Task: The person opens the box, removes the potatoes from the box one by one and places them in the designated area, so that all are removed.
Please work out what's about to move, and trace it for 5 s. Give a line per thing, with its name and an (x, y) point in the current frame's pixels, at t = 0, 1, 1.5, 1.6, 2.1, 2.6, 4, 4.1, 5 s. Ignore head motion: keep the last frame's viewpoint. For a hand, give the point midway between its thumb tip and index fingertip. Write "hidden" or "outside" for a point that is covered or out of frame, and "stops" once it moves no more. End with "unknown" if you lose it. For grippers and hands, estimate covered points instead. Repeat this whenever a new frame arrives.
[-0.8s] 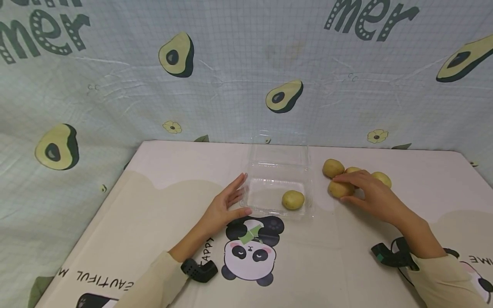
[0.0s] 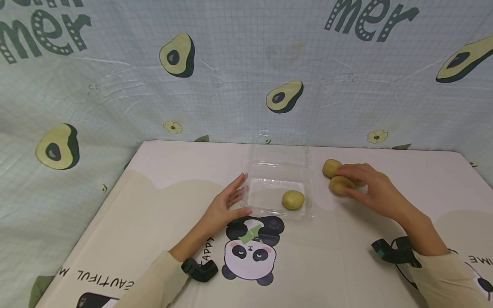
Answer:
yellow potato: (293, 200) (293, 200) (293, 200) (293, 200) (291, 198) (287, 196) (281, 197) (281, 197) (290, 186)
right hand: (337, 184) (305, 185) (292, 191) (290, 192) (285, 194) (282, 195) (274, 200) (273, 200) (282, 190)

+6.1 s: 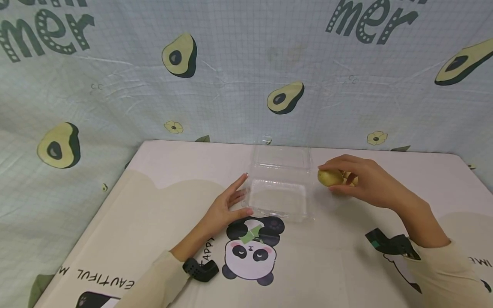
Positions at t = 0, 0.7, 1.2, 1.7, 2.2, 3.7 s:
yellow potato: (330, 177) (351, 179) (365, 182) (373, 188) (372, 193) (371, 195)
right hand: (323, 182) (345, 183) (359, 185) (367, 191) (363, 196) (363, 199)

